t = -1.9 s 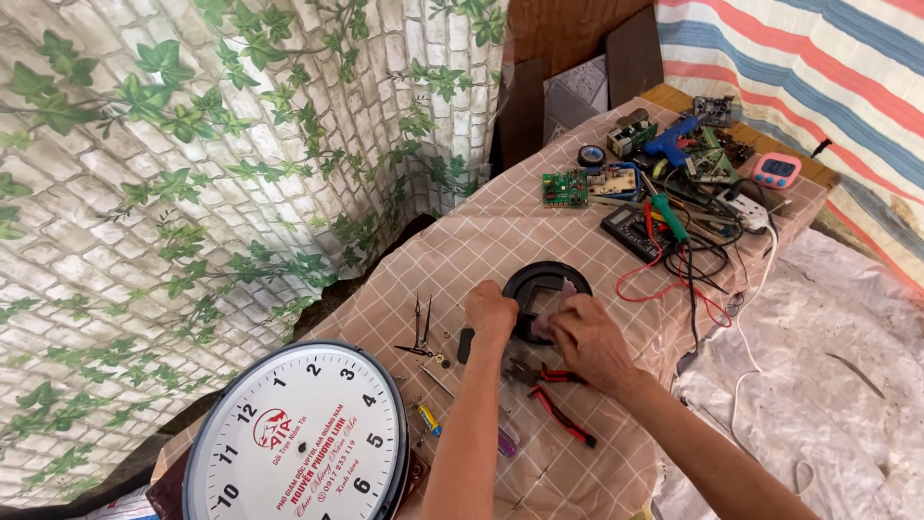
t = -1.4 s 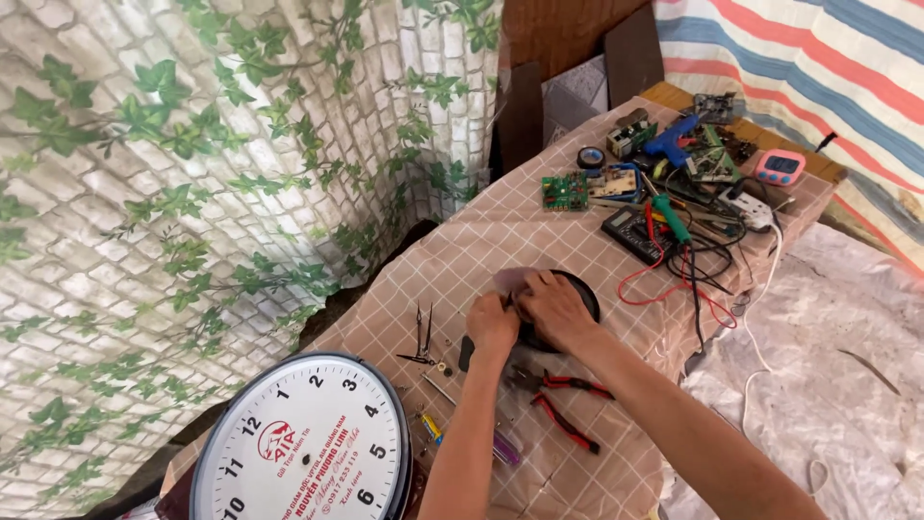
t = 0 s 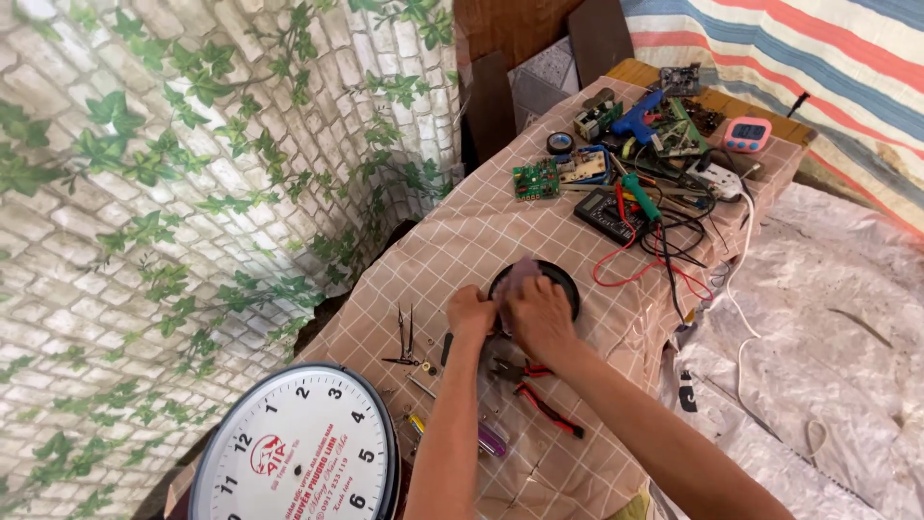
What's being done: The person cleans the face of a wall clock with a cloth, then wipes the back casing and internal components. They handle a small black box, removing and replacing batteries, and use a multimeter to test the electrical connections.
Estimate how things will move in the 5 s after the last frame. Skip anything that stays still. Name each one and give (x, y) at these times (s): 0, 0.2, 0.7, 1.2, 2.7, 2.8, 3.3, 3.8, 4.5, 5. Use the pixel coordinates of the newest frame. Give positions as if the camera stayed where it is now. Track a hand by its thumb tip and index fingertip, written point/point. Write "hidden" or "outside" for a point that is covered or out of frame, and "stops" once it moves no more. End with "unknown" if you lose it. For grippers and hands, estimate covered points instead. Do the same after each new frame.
round black clock back casing: (536, 298) (533, 297) (525, 297) (532, 298) (516, 314) (520, 308) (529, 319) (503, 280) stops
purple cloth: (517, 280) (511, 279) (543, 298) (622, 317) (541, 296) (520, 316) (543, 292) (606, 248) (599, 131) (599, 131)
left hand: (487, 309)/(486, 306) (482, 311)/(484, 308) (482, 310)/(483, 310) (548, 328)/(533, 303) (516, 316)/(519, 298) (517, 317)/(519, 299) (514, 321)/(514, 301) (515, 291)/(512, 293) (520, 301)/(516, 299) (517, 301)/(515, 282)
right hand: (508, 310)/(512, 305) (506, 310)/(511, 313) (560, 315)/(560, 317) (640, 327)/(635, 308) (566, 330)/(551, 300) (545, 367)/(531, 332) (567, 285)/(550, 265) (617, 242)/(620, 215) (552, 175)/(551, 157) (570, 333)/(560, 316)

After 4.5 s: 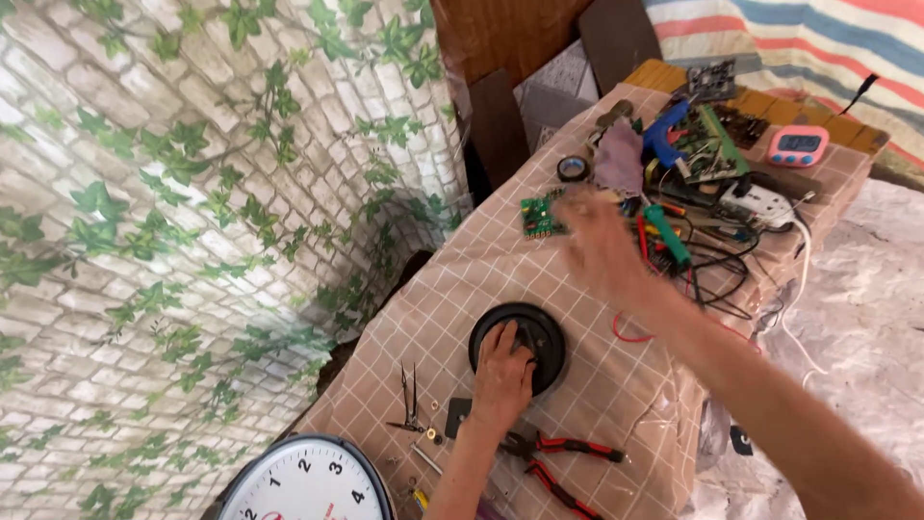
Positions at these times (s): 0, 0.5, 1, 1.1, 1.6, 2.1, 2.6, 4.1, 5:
small black clock movement box: (459, 419) (459, 419) (475, 413) (476, 410) (503, 444) (510, 460) (499, 464) (501, 455) (497, 447)
left hand: (532, 363)/(528, 360) (529, 363)/(526, 341) (492, 418)/(464, 398) (488, 416)/(464, 396) (495, 437)/(505, 408) (492, 444)/(505, 421) (474, 443)/(499, 426) (523, 475)/(494, 417) (491, 449)/(494, 408)
right hand: (554, 237)/(553, 214) (585, 417)/(572, 397) (607, 488)/(593, 469) (605, 496)/(591, 479) (548, 491)/(537, 463) (520, 488)/(517, 444) (524, 495)/(516, 454) (520, 467)/(513, 434) (497, 471)/(495, 421)

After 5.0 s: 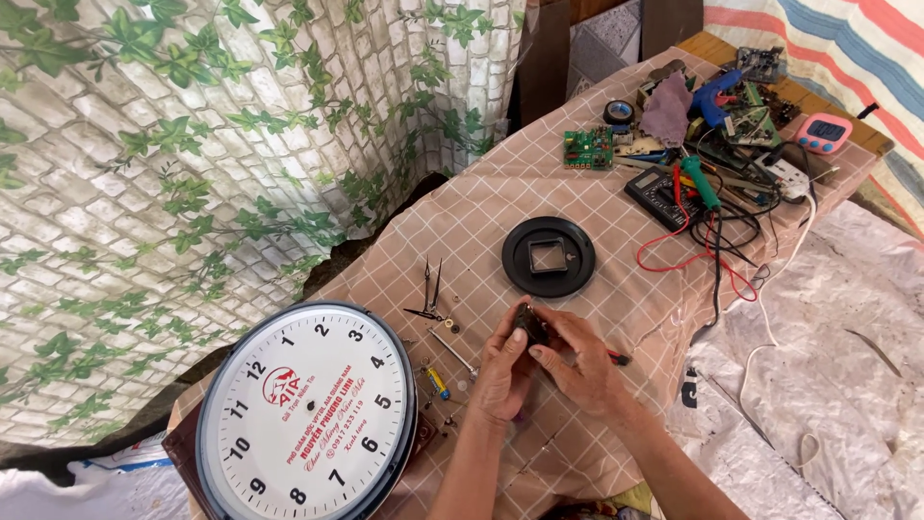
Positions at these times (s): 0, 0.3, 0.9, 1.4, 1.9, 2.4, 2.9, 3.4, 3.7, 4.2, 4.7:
small black clock movement box: (530, 326) (528, 324) (519, 323) (517, 327) (511, 329) (509, 326) (506, 324) (512, 330) (514, 333) stops
left hand: (522, 329)/(524, 300) (510, 318)/(526, 292) (500, 318)/(515, 292) (497, 322)/(513, 297) (498, 325)/(508, 298) (491, 318)/(505, 295) (497, 323)/(503, 307) (509, 323)/(507, 311) stops
right hand: (533, 342)/(535, 302) (519, 342)/(533, 297) (509, 338)/(519, 299) (504, 337)/(514, 297) (502, 343)/(505, 308) (509, 340)/(504, 305) (515, 338)/(504, 313) (518, 340)/(514, 320) (519, 343)/(519, 324) (534, 345)/(524, 319) (526, 345)/(517, 313)

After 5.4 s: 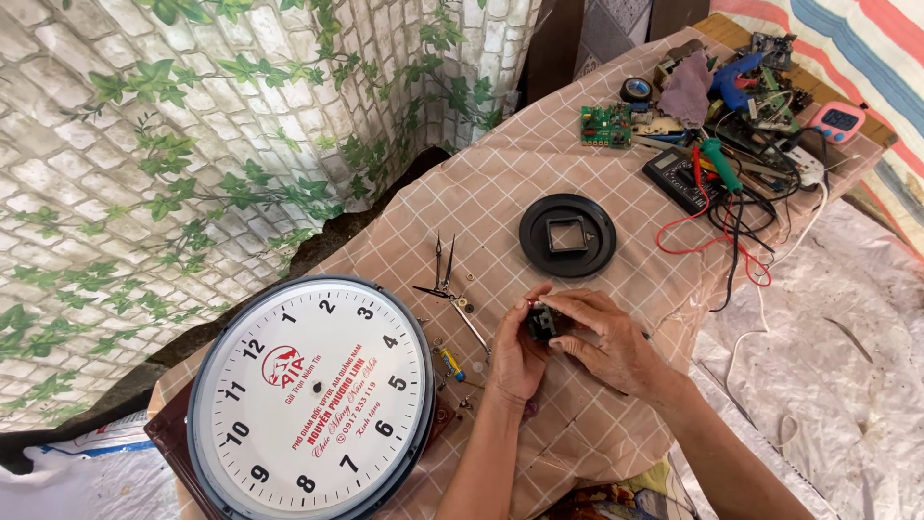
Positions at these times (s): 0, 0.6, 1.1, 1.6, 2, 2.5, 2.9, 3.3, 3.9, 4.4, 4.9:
small black clock movement box: (541, 324) (539, 320) (508, 312) (518, 313) (521, 315) (519, 315) (520, 315) (509, 311) (506, 311) (515, 289) (505, 300)
translucent gray movement cover: (550, 319) (586, 303) (615, 289) stops
red and white battery: hidden (536, 305) (504, 297) (516, 298) (521, 300) (520, 300) (519, 299) (507, 295) hidden hidden hidden
small black coil assembly: hidden (543, 325) (513, 315) (523, 317) (526, 321) (523, 321) (532, 318) (582, 302) (584, 319) stops
left hand: (521, 300)/(546, 284) (512, 300)/(546, 287) (479, 297)/(516, 284) (488, 295)/(525, 285) (492, 295)/(534, 285) (493, 296)/(525, 285) (496, 296)/(529, 286) (481, 294)/(514, 281) (501, 283)/(495, 274) (537, 277)/(508, 270) (512, 270)/(498, 264)
right hand: (550, 334)/(542, 291) (584, 319)/(586, 276) (605, 300)/(616, 263) (607, 306)/(600, 270) (600, 309)/(592, 274) (533, 320)/(527, 302) (542, 310)/(534, 303) (598, 306)/(588, 303) (598, 321)/(591, 319) stops

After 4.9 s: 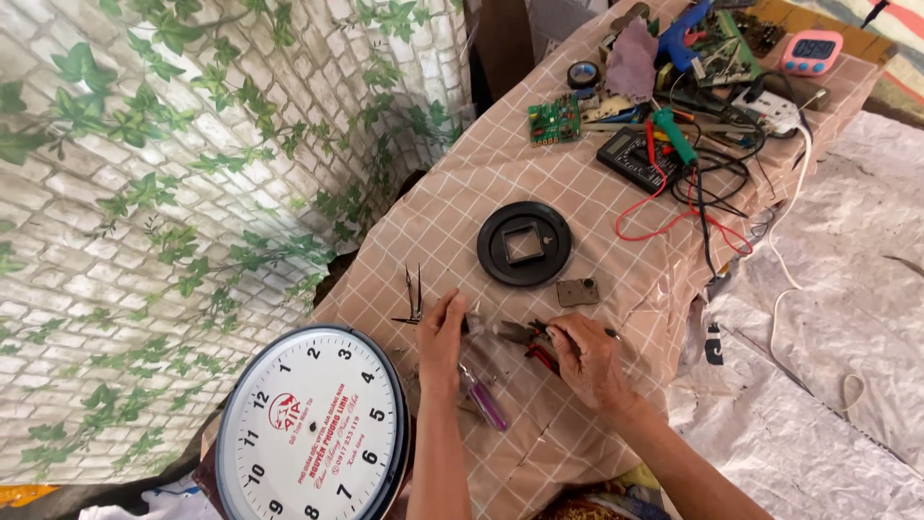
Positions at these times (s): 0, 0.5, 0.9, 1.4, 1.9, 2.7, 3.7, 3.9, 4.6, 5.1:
red and white battery: hidden (461, 307) (465, 310) (464, 313) (467, 317) hidden (439, 319) (441, 319) (453, 322) (458, 327)
small black coil assembly: (540, 328) (538, 330) (533, 323) stops
left hand: (458, 296)/(455, 289) (438, 306)/(465, 295) (438, 311)/(469, 298) (438, 319)/(468, 301) (448, 324)/(467, 306) (493, 343)/(449, 310) (417, 329)/(448, 314) (416, 331)/(444, 311) (429, 332)/(458, 309) (435, 336)/(461, 315)
right hand: (548, 329)/(543, 329) (540, 335)/(537, 333) (519, 341)/(519, 335) (530, 318)/(532, 314) (475, 333)/(467, 324) (505, 324)/(496, 322) (484, 331)/(477, 317) (488, 332)/(476, 317) (650, 244)/(637, 234) (631, 121)/(629, 101)

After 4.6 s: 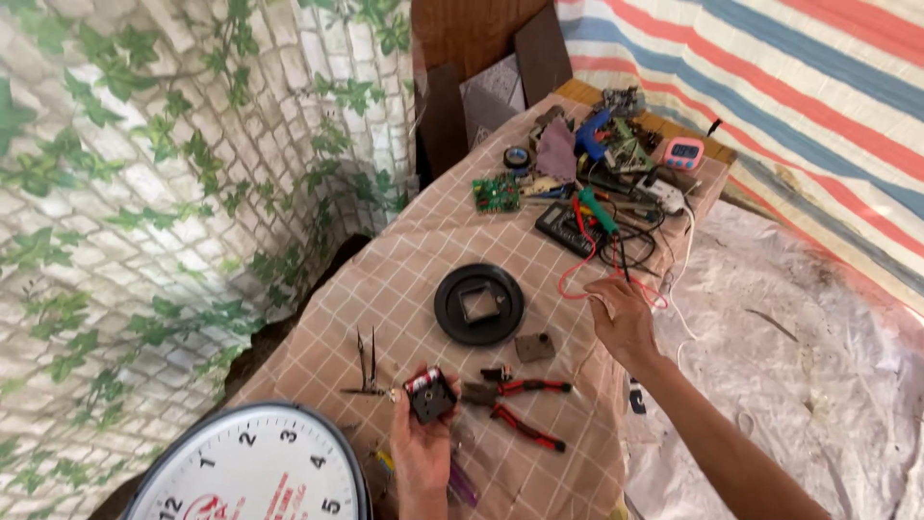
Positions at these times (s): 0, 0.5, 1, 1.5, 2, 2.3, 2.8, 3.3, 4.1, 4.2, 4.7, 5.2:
purple cloth: (556, 149) (556, 149) (555, 147) (591, 184) (576, 313) (544, 327) (545, 348) (546, 384) (537, 382) (537, 377) (545, 295) (521, 299)
small black clock movement box: (429, 396) (428, 402) (424, 411) (426, 396) (483, 365) (502, 351) (510, 359) (502, 354) (497, 360) (493, 357) (492, 344) (497, 339)
red and white battery: (422, 381) (422, 384) (418, 389) (423, 374) (484, 342) (508, 332) (514, 337) (512, 336) (504, 341) (505, 333) (536, 248) (551, 224)
left hand: (398, 393)/(425, 368) (397, 400)/(422, 375) (392, 406)/(418, 383) (395, 391)/(420, 366) (452, 354)/(477, 335) (486, 343)/(507, 324) (495, 355)/(501, 323) (510, 366)/(493, 330) (492, 355)/(488, 329) (483, 350)/(483, 328) (462, 332)/(493, 317) (477, 321)/(498, 316)
right hand: (597, 296)/(586, 288) (566, 194)/(563, 178) (560, 174)/(563, 166) (622, 172)/(627, 146) (586, 321)/(581, 307) (528, 372)/(508, 354) (546, 341)/(539, 332) (508, 350)/(503, 328) (508, 347)/(510, 336) (513, 342)/(516, 333) (538, 253)/(550, 257) (543, 302)/(535, 284)

